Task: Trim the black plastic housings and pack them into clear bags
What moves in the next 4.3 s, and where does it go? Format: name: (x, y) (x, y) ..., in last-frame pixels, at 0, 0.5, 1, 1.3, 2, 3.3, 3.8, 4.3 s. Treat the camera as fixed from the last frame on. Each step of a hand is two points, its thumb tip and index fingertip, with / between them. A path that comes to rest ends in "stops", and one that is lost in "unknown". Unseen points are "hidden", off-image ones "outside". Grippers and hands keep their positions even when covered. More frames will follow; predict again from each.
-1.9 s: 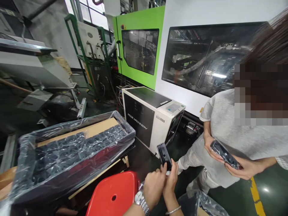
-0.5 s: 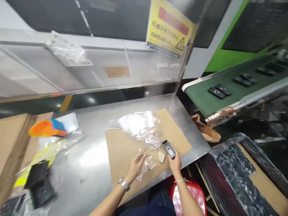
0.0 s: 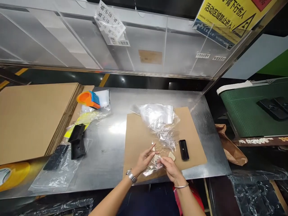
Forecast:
black plastic housing: (184, 150) (184, 150) (184, 150) (184, 150) (184, 150) (184, 150) (190, 154) hidden
clear plastic bag: (154, 163) (162, 150) (162, 153) (160, 154) (160, 155) (166, 146) (174, 139) (182, 144)
left hand: (155, 152)/(156, 143) (153, 152)/(153, 154) (158, 154)/(158, 158) (158, 155)/(157, 158) (151, 156)/(152, 155) (161, 151)/(164, 151) (176, 142)/(174, 140) (181, 148)/(179, 146)
right hand: (162, 156)/(158, 163) (158, 156)/(158, 159) (161, 156)/(159, 157) (162, 155)/(162, 158) (171, 154)/(169, 151) (167, 155)/(167, 157) (188, 160)/(189, 155) unknown

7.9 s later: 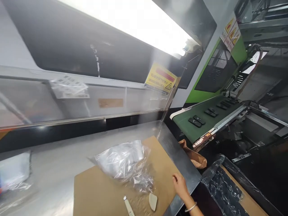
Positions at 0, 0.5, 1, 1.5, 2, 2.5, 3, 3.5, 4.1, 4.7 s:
black plastic housing: (199, 120) (199, 119) (166, 148) outside hidden hidden hidden hidden hidden hidden
beige polishing pad: (153, 201) (153, 201) (153, 201) outside outside hidden hidden hidden hidden hidden
right hand: (173, 176)/(172, 176) (195, 121)/(195, 120) (167, 155)/(163, 150) (141, 208)/(141, 201) unknown

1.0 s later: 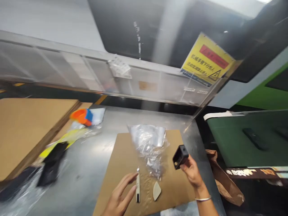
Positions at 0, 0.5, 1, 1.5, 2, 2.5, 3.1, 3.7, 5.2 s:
black plastic housing: (180, 157) outside hidden hidden hidden hidden hidden hidden hidden
beige polishing pad: (157, 191) (123, 201) outside hidden hidden hidden hidden hidden hidden
left hand: (135, 188)/(137, 176) outside/(76, 211) unknown
right hand: (181, 164)/(179, 153) (140, 193)/(145, 185) outside unknown

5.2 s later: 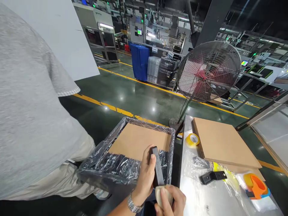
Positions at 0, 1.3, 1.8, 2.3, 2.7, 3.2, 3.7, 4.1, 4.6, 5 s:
black plastic housing: (156, 167) (160, 192) (172, 180) outside outside outside outside (170, 200) (148, 196) outside
beige polishing pad: (163, 196) (162, 183) outside outside outside outside stops
left hand: (153, 154)/(154, 148) (162, 166)/(169, 178) (180, 186)/(176, 174) outside outside outside outside (172, 168)/(189, 198) (153, 163)/(173, 185) (154, 173)/(171, 210)
right hand: (160, 203)/(163, 191) (166, 192)/(164, 176) outside outside outside outside outside (200, 181)/(194, 172) (180, 182)/(171, 165) (179, 203)/(171, 187)

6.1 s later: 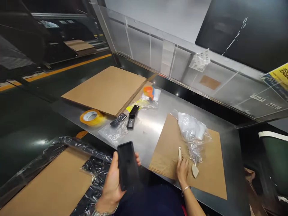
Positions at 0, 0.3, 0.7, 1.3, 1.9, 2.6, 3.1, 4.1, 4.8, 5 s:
black plastic housing: (128, 166) (152, 153) (168, 149) (215, 194) outside outside outside outside outside outside
cream utility knife: (180, 155) (181, 153) (190, 163) outside outside outside outside outside outside outside
left hand: (123, 154)/(135, 153) (146, 140)/(158, 143) (162, 136)/(174, 141) (214, 173)/(225, 192) (230, 206)/outside (226, 204)/outside (229, 206)/outside (236, 213)/outside outside outside
right hand: (178, 158)/(180, 156) (179, 154)/(179, 153) (188, 169)/(184, 160) outside outside outside outside outside outside outside

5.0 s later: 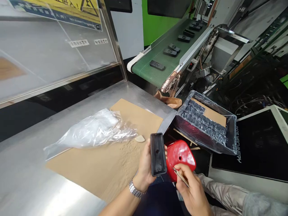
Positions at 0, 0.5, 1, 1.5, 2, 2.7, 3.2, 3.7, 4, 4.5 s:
black plastic housing: (158, 154) (150, 154) (142, 158) (139, 159) (127, 156) (119, 157) (121, 157) (124, 159) (119, 163) (102, 172)
cream utility knife: (182, 178) (165, 171) (156, 173) (152, 175) (154, 165) (143, 174) (144, 173) (144, 166) (145, 166) (138, 179)
left hand: (153, 139)/(165, 146) (145, 139)/(157, 146) (137, 143)/(149, 147) (133, 143)/(144, 149) (117, 144)/(134, 144) (104, 146)/(126, 145) (106, 145)/(126, 145) (115, 146)/(127, 148) (109, 151)/(124, 152) (78, 169)/(101, 151)
right hand: (178, 181)/(174, 171) (167, 170)/(173, 179) (157, 173)/(166, 180) (153, 175)/(162, 181) (155, 171)/(154, 165) (148, 178)/(145, 166) (150, 176)/(146, 164) (147, 170)/(142, 161) (143, 168)/(139, 166) (132, 171)/(131, 178)

